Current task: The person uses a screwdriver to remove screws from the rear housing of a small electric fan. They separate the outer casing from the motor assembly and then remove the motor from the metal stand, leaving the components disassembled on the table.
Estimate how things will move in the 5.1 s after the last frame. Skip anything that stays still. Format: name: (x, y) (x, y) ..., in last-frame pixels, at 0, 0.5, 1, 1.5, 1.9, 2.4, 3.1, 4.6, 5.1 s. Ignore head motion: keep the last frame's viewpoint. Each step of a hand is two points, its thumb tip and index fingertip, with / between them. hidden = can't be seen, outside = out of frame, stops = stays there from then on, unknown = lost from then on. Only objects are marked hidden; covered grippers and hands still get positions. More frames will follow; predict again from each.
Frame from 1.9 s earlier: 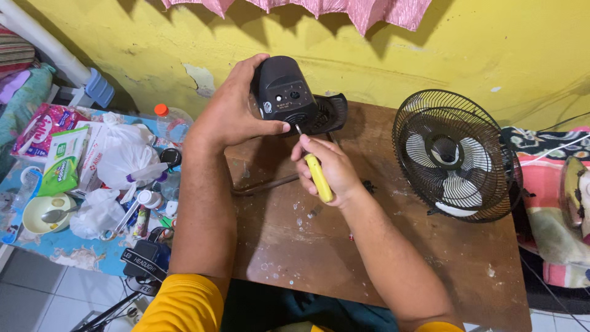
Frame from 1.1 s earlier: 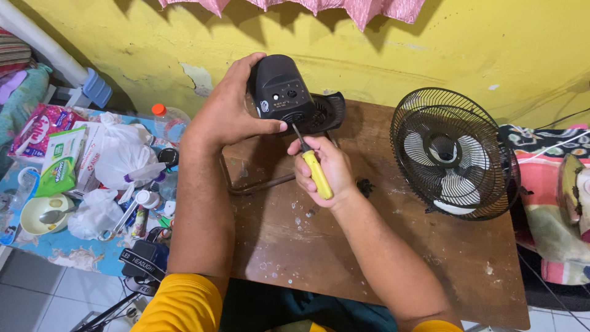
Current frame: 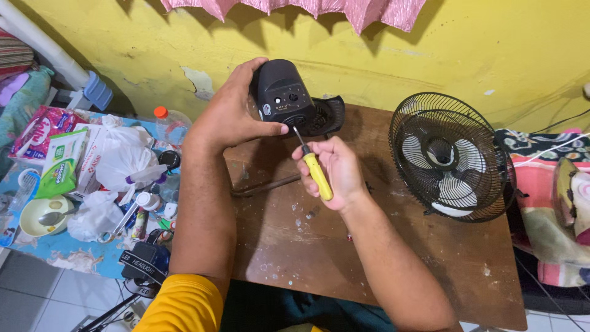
yellow-handled screwdriver: (313, 167) (316, 167) (314, 169) (307, 170) (308, 169) (307, 168) (309, 169) (321, 126) (306, 141)
black plastic motor casing: (282, 95) (284, 97) (284, 97) (281, 95) (281, 96) (284, 96) (282, 94) (280, 93) (283, 107)
fan motor with metal stand: (315, 121) (316, 124) (316, 125) (315, 124) (316, 124) (316, 125) (316, 123) (268, 184) (264, 73)
left hand: (282, 132)/(263, 57) (284, 133)/(263, 58) (284, 133)/(263, 61) (282, 129)/(261, 58) (282, 130)/(262, 59) (282, 134)/(262, 60) (281, 130)/(261, 58) (276, 129)/(259, 60) (263, 88)/(268, 68)
right hand: (316, 142)/(301, 153) (316, 147)/(302, 159) (316, 150)/(303, 162) (303, 157)/(303, 163) (302, 161)/(305, 163) (302, 159)/(302, 165) (312, 157)/(302, 162) (291, 131)/(308, 85) (269, 144)/(311, 91)

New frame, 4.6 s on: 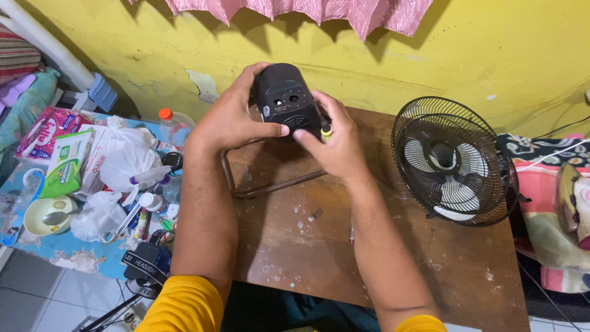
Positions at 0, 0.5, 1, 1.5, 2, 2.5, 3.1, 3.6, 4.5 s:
yellow-handled screwdriver: (325, 131) (311, 146) (317, 150) (345, 172) (395, 180) (417, 194) (418, 208) (409, 219) hidden
black plastic motor casing: (286, 98) (289, 111) (291, 116) (321, 138) (371, 150) (384, 175) (400, 195) (391, 197) (391, 193)
fan motor with metal stand: (272, 187) (270, 77) (272, 77) (283, 104) (291, 120) (290, 120) (293, 123) (293, 123) (288, 117)
left hand: (282, 133)/(266, 65) (269, 93)/(274, 73) (267, 91)/(276, 76) (272, 91)/(276, 74) (277, 94)/(279, 74) (280, 97)/(265, 61) (378, 229)/(379, 161) (376, 218)/(375, 173) (283, 134)/(278, 108)
right hand: (296, 135)/(314, 90) (274, 148)/(317, 97) (280, 156)/(319, 104) (310, 176)/(350, 125) (383, 175)/(389, 141) (393, 191)/(408, 164) (388, 205)/(420, 167) (380, 209)/(407, 179) (304, 172)/(311, 159)

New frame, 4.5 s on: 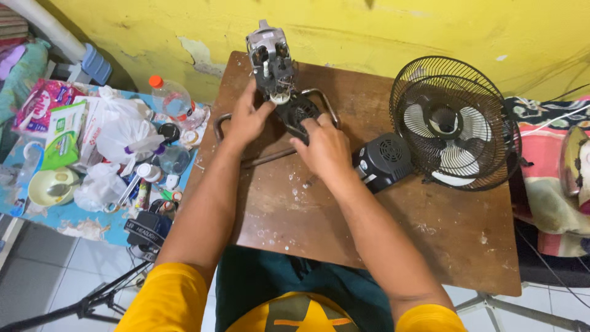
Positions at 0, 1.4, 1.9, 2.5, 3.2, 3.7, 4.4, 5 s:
yellow-handled screwdriver: hidden (333, 139) (347, 131) (325, 138) hidden hidden (334, 118) (323, 156)
left hand: (273, 102)/(267, 72) (290, 119)/(293, 103) (293, 119)/(295, 101) (249, 90)/(250, 87) (256, 67)/(274, 63) (272, 99)/(281, 81) (268, 115)/(256, 103) (265, 118)/(257, 98)
right hand: (296, 142)/(303, 128) (317, 128)/(322, 121) (326, 124)/(333, 113) (308, 132)/(313, 119) (264, 82)/(290, 42) (281, 86)/(303, 47) (308, 106)/(322, 76) (318, 161)/(319, 134)

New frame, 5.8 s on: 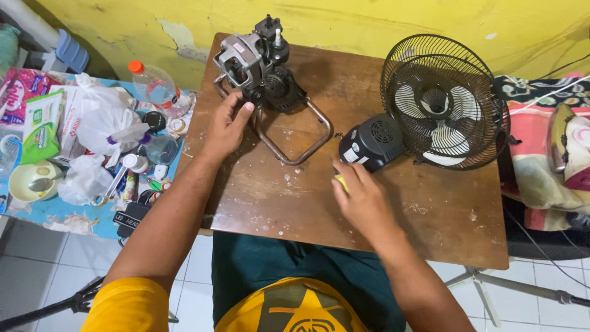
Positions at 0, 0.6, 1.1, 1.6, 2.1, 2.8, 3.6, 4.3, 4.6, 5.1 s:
yellow-handled screwdriver: (341, 182) (339, 134) (338, 96) (339, 116) (342, 108) (309, 123) (286, 133) (284, 133) (290, 137) (291, 139)
fan motor with metal stand: (260, 74) (250, 85) (253, 84) (257, 82) (263, 73) stops
left hand: (251, 105)/(254, 100) (253, 119)/(250, 98) (249, 122)/(245, 115) (262, 118)/(253, 105) (251, 100)/(249, 96) (253, 110)/(251, 102) stops
right hand: (336, 180)/(337, 163) (318, 104)/(324, 102) (324, 122)/(328, 113) (333, 178)/(347, 168) (329, 129)/(332, 115) (312, 125)/(311, 116) (288, 131)/(284, 141) stops

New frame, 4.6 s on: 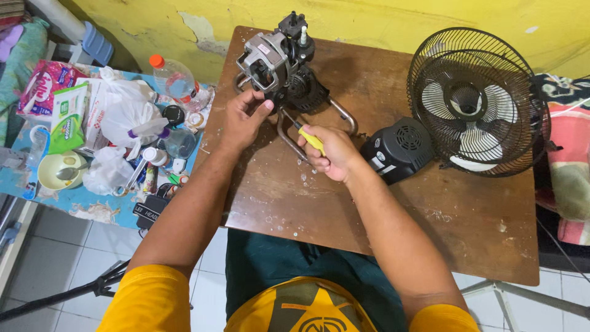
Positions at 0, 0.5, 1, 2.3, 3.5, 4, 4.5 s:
right hand: (307, 126)/(304, 142) (304, 127)/(302, 143) (304, 126)/(310, 133) (308, 132)/(313, 127) (303, 136)/(314, 132) (307, 131)/(311, 127) (304, 134)/(314, 126)

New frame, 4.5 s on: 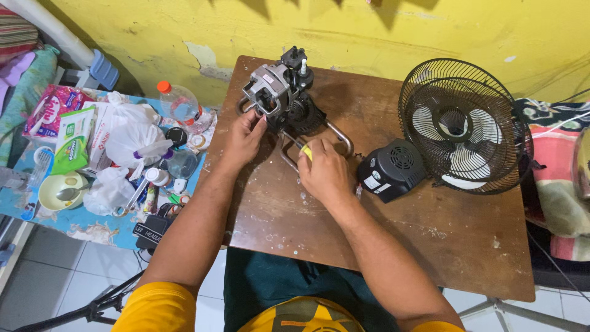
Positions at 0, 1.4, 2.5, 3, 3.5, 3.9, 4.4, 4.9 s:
yellow-handled screwdriver: (305, 150) (292, 139) (338, 161) (338, 193) (339, 198) (348, 194) (349, 181) (352, 187)
silver bolt: hidden hidden (324, 162) (326, 172) (328, 182) (330, 190) (330, 190) hidden
left hand: (266, 119)/(272, 115) (260, 116)/(267, 111) (272, 151)/(275, 150) (321, 190)/(322, 181) (324, 202)/(326, 190) (260, 130)/(252, 117) (290, 129)/(281, 120) (279, 132)/(283, 118)
right hand: (301, 154)/(310, 146) (282, 135)/(289, 130) (329, 165)/(335, 160) (331, 194)/(340, 187) (331, 198)/(338, 191) (345, 203)/(350, 181) (336, 202)/(343, 187) (265, 123)/(286, 108)

